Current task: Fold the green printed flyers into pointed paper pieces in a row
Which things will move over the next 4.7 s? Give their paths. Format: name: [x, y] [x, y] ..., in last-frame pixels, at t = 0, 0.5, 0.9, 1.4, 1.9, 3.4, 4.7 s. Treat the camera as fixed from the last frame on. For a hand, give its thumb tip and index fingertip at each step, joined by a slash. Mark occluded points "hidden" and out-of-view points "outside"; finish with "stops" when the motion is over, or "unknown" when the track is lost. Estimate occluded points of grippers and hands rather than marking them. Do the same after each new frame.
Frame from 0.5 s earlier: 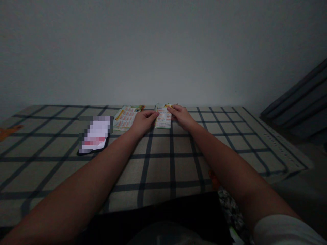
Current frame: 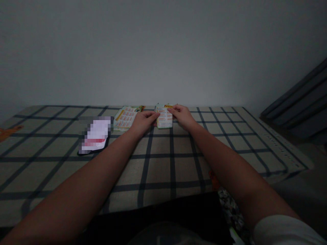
green and white printed flyer: [165, 116] [165, 116] [165, 116] [162, 113] [164, 112] [160, 107] [161, 106]

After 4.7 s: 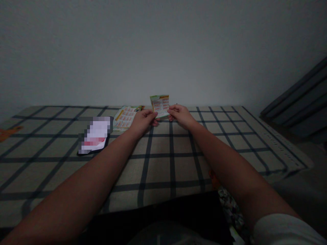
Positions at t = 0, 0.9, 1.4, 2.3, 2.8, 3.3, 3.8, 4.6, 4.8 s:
green and white printed flyer: [160, 106] [161, 113] [161, 114] [162, 116] [162, 118] [162, 118] [164, 118] [161, 113] [161, 113]

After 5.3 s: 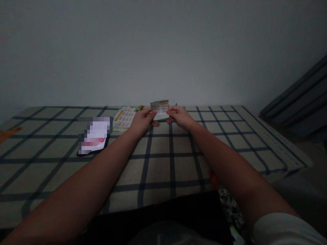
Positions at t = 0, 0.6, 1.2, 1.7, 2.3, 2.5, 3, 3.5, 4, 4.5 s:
left hand: [159, 112]/[159, 112] [159, 112]/[159, 110] [159, 112]/[158, 108] [159, 112]/[158, 112] [159, 113]/[159, 114] [159, 114]/[158, 115] [159, 113]/[157, 116] [157, 113]/[156, 112] [163, 116]/[161, 113] [164, 117]/[161, 115]

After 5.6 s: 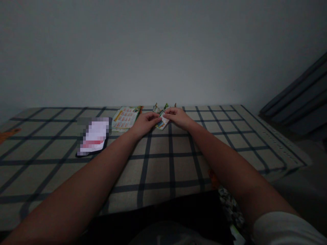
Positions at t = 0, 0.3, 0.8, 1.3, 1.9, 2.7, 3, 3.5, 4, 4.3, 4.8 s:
green and white printed flyer: [162, 120] [160, 117] [160, 120] [158, 120] [159, 119] [158, 119] [158, 118] [161, 117] [159, 113] stops
left hand: [163, 119]/[162, 120] [160, 115]/[159, 116] [160, 117]/[158, 118] [159, 113]/[159, 113] [160, 113]/[160, 113] [159, 112]/[159, 112] [158, 112]/[158, 112] [159, 112]/[159, 112] [158, 113]/[158, 116] [160, 114]/[159, 118] [161, 115]/[156, 119]

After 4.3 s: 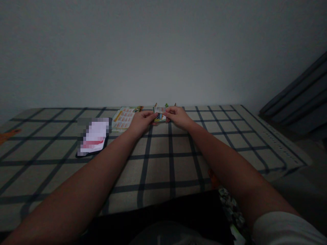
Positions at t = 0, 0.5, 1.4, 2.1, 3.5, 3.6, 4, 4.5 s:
green and white printed flyer: [160, 114] [159, 112] [157, 114] [160, 122] [162, 118] stops
right hand: [161, 113]/[165, 116] [160, 114]/[161, 114] [161, 117]/[163, 119] [161, 119]/[164, 121] [163, 113]/[163, 113] [163, 114]/[163, 114] [159, 122]/[162, 116] [157, 126]/[161, 121]

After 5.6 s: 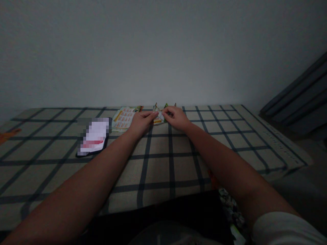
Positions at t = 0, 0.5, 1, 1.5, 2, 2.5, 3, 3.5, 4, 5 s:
left hand: [160, 113]/[159, 116] [157, 113]/[158, 115] [158, 113]/[157, 115] [154, 110]/[156, 114] [159, 114]/[157, 118] [159, 115]/[157, 119] [160, 114]/[158, 119] [162, 119]/[161, 122] [163, 119]/[161, 119] [162, 117]/[157, 120]

